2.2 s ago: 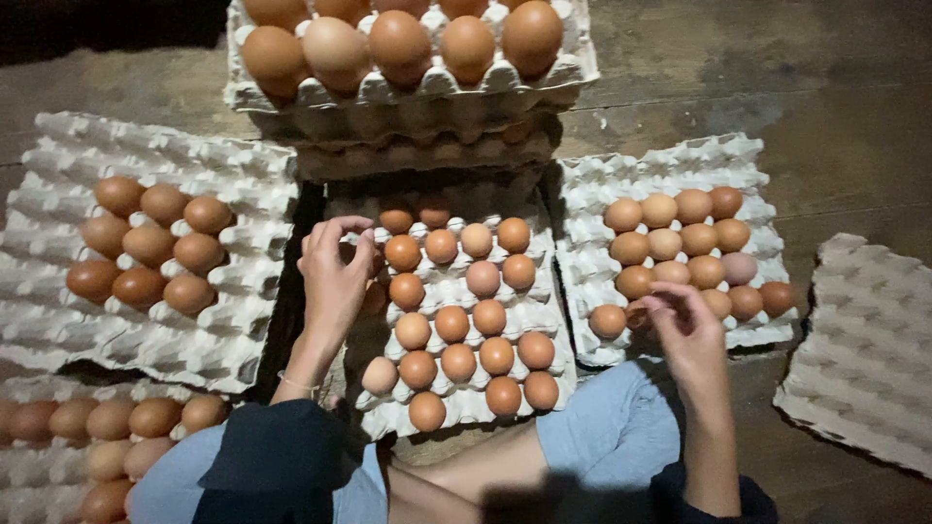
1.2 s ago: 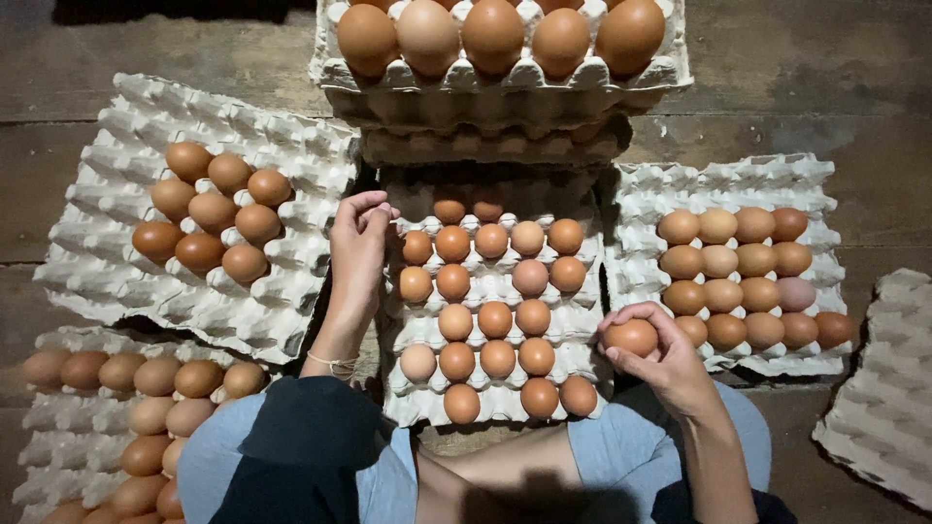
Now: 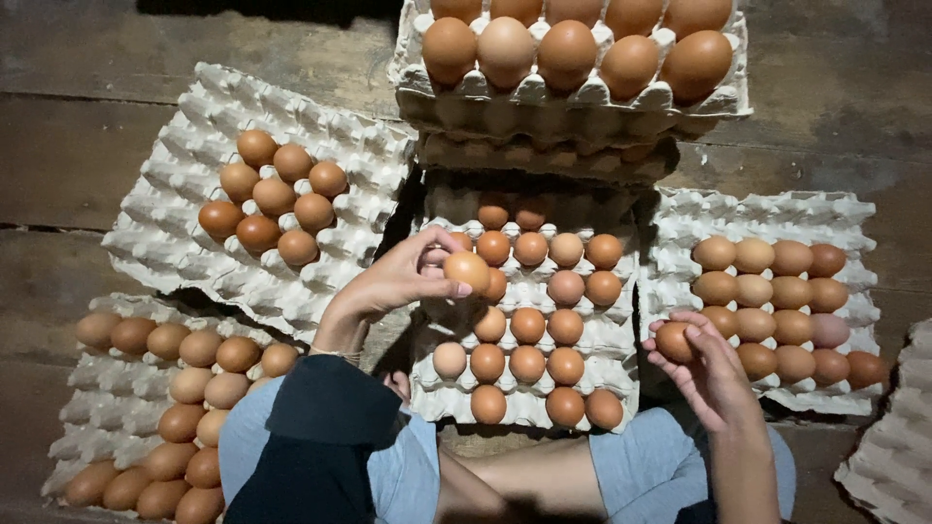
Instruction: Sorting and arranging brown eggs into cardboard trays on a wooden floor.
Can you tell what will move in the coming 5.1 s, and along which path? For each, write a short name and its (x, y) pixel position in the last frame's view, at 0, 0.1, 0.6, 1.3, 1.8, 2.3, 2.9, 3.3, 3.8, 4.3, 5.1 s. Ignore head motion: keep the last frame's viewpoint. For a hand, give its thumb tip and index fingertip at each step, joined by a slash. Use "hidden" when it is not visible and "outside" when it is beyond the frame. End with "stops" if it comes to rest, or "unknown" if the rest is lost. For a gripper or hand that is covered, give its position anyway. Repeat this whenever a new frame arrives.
brown egg: (674, 342) (683, 350) (610, 364) hidden hidden (689, 289) (656, 330) (640, 334) (603, 347) (614, 351) (613, 365)
light brown egg: (466, 272) (487, 278) (565, 346) (677, 214) stops
brown egg: (486, 362) (486, 362) (486, 362) (486, 362) (486, 362) (486, 362) (486, 362) (486, 362) (499, 357) (503, 351) (498, 297)
left hand: (467, 292)/(463, 251) (476, 291)/(490, 254) (576, 303)/(585, 315) (447, 210)/(472, 214) (420, 208)/(433, 202) (419, 211)/(435, 201) (481, 333)/(467, 309) (451, 348)/(462, 342) (497, 369)/(476, 344) (494, 368)/(488, 336) (509, 285)/(520, 286)
right hand: (692, 327)/(676, 317) (702, 322)/(680, 325) (568, 374)/(569, 321) (670, 230)/(690, 206) (670, 227)/(686, 194) (662, 268)/(651, 235) (641, 301)/(627, 274) (632, 330)/(616, 314) (596, 368)/(590, 316) (608, 371)/(599, 330) (572, 423)/(582, 374)

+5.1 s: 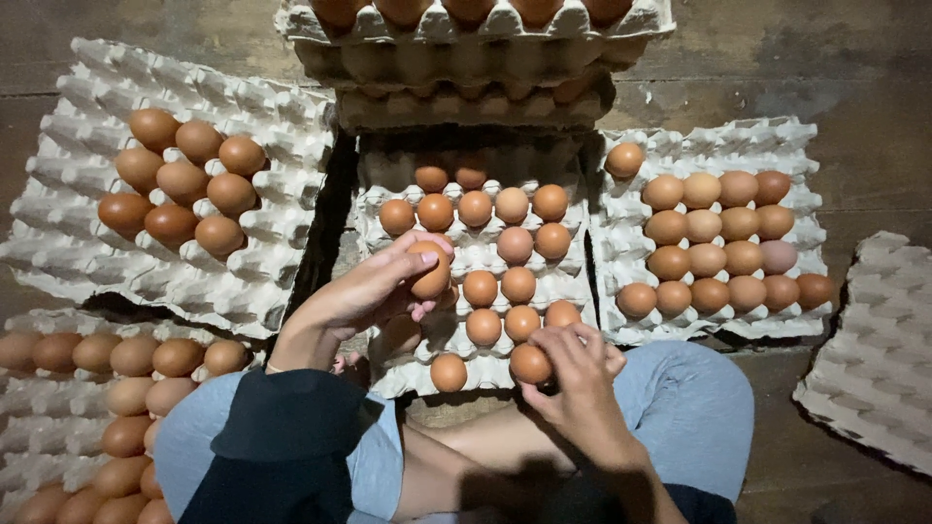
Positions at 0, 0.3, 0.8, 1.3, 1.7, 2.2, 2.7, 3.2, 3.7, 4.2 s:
brown egg: (427, 269) (439, 275) (482, 282) (459, 274) (482, 260) (544, 284) (635, 242) (630, 237) stops
brown egg: (532, 362) (569, 362) (636, 307) (667, 196) (633, 201) stops
left hand: (433, 254)/(448, 255) (438, 256)/(458, 256) (481, 266)/(508, 252) (473, 239)/(486, 250) (488, 244)/(501, 235) (525, 300)/(535, 265) (473, 235)/(474, 218) (424, 230)/(423, 216) (376, 233)/(373, 214) (394, 226)/(389, 201)
right hand: (525, 389)/(530, 339) (552, 392)/(556, 344) (624, 307)/(632, 275) (648, 206)/(682, 177) (638, 209)/(665, 168) (547, 314)/(538, 264) (623, 255)/(638, 224) (631, 254)/(644, 224) (632, 247)/(623, 226) (555, 267)/(539, 232)

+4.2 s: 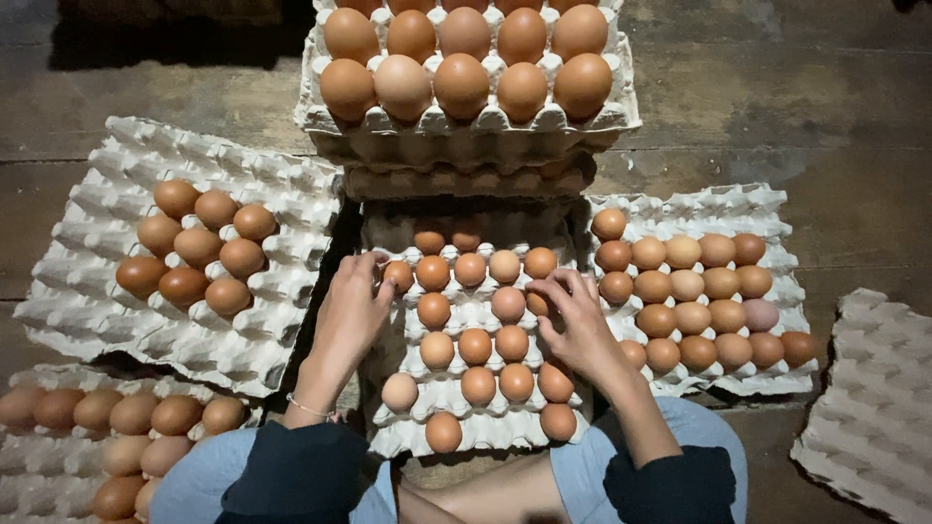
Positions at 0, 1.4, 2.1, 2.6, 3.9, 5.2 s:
brown egg: (555, 381) (555, 381) (554, 378) (550, 376) (585, 360) (553, 389)
brown egg: (431, 272) (426, 274) (388, 269) (393, 269) hidden hidden
brown egg: (473, 345) (473, 345) (473, 345) (473, 345) (476, 344) (467, 304)
left hand: (390, 285)/(386, 261) (438, 286)/(420, 262) (405, 253)/(404, 253) (404, 244)/(405, 250) (462, 366)/(463, 336) (448, 309)/(450, 285)
right hand: (542, 321)/(526, 288) (561, 301)/(553, 281) (556, 407)/(543, 358) (548, 401)/(538, 355) (561, 365)/(556, 350) (525, 407)/(512, 358)

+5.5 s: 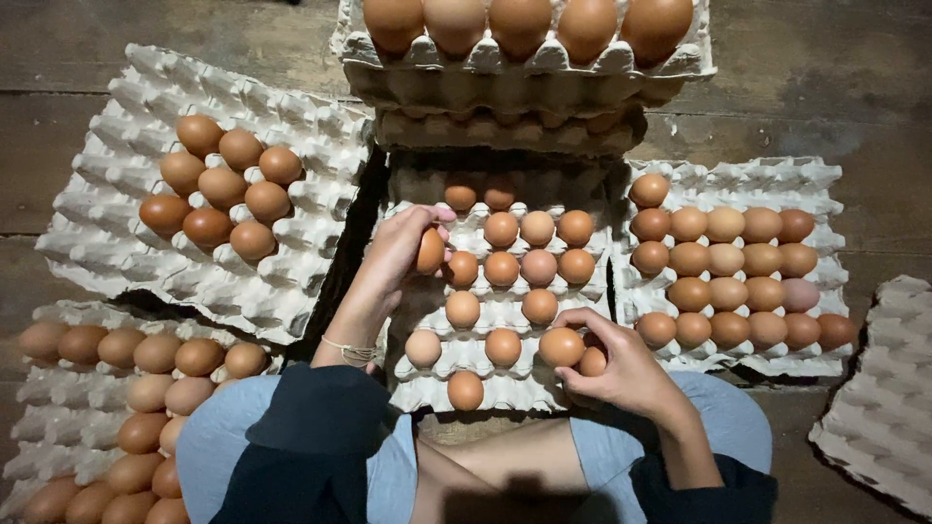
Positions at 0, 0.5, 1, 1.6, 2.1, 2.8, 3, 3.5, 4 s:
brown egg: (591, 361) (605, 358) (602, 357) (585, 350) (486, 303) (335, 232) (289, 211) (315, 207) (296, 208)
brown egg: (428, 250) (490, 271) (509, 291) (416, 232) (312, 202) (303, 205) stops
brown egg: (561, 346) (573, 342) (571, 342) (542, 344) (533, 336) stops
tan egg: (266, 201) (266, 201) (266, 201) (266, 201) (266, 201) (266, 201) (266, 201) (264, 184) (259, 171)
tan egg: (221, 186) (221, 186) (221, 186) (221, 186) (221, 186) (221, 186) (221, 186) (221, 186) (187, 177)
left hand: (435, 209)/(451, 211) (497, 254)/(515, 242) (497, 263)/(538, 262) (406, 207)/(424, 212) (330, 215)/(304, 180) (153, 223)/(137, 209) (166, 227)/(149, 215) (170, 218)/(159, 207) (139, 180)/(143, 159)
right hand: (560, 378)/(555, 328) (568, 370)/(559, 320) (563, 368)/(559, 323) (556, 343)/(554, 312) (585, 294)/(577, 286) (471, 249)/(463, 233) (293, 214)/(269, 183) (274, 204)/(266, 164) (269, 191)/(256, 151)

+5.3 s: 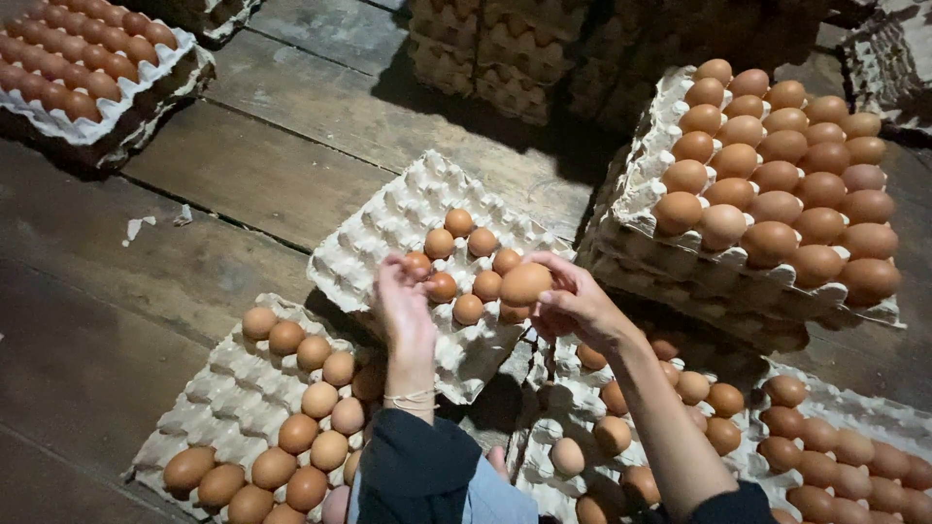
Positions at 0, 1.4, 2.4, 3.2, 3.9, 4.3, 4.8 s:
brown egg: (514, 310) (593, 360) (592, 355) (558, 307) (533, 273) (534, 292) (534, 292)
tan egg: (526, 284) (604, 337) (605, 334) (455, 264) hidden hidden (463, 273)
light brown egg: (438, 243) (407, 224) (432, 240) (433, 250) stops
left hand: (394, 263)/(400, 257) (427, 221)/(404, 207) (446, 253)/(439, 255) (422, 252)/(419, 244) (498, 286)/(485, 272) (500, 278)/(487, 268) (579, 345)/(582, 329)
right hand: (545, 295)/(523, 260) (616, 340)/(599, 314) (614, 337)/(601, 317) (463, 285)/(462, 262) (527, 290)/(531, 255) (598, 319)/(589, 271) (722, 446)/(707, 416)

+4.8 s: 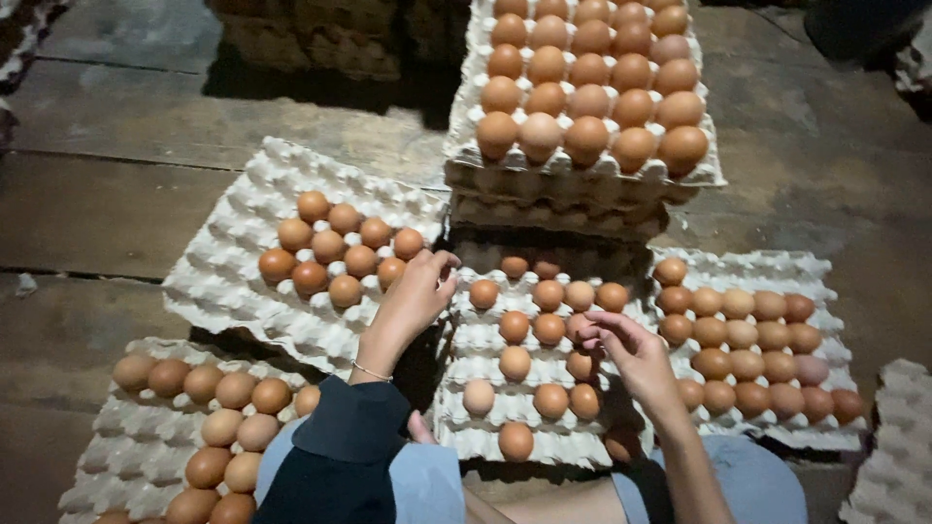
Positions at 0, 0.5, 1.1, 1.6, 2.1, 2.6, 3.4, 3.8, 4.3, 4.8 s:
pale cream egg: (479, 396) (471, 399) (478, 346) (473, 334) (487, 341) (491, 344) (492, 345) (493, 347) (492, 347) (496, 376)
pinkish egg: (581, 327) (581, 327) (581, 327) (581, 327) (584, 333) (589, 327) (654, 370) (665, 353) (674, 348) hidden
left hand: (454, 282)/(456, 267) (472, 400)/(468, 373) (491, 351)/(495, 346) (469, 299)/(485, 333) (493, 307)/(494, 324) (500, 310)/(499, 326) (501, 312)/(505, 328) (502, 312)/(506, 328) (504, 319)/(504, 325) (506, 398)/(511, 366)
right hand: (602, 333)/(586, 311) (602, 354)/(591, 329) (598, 356)/(585, 332) (658, 350)/(652, 376) (598, 347)/(594, 318) (595, 348)/(596, 308) (654, 363)/(647, 354) (659, 351)/(659, 328) (689, 339)/(683, 323) (613, 316)/(622, 288)

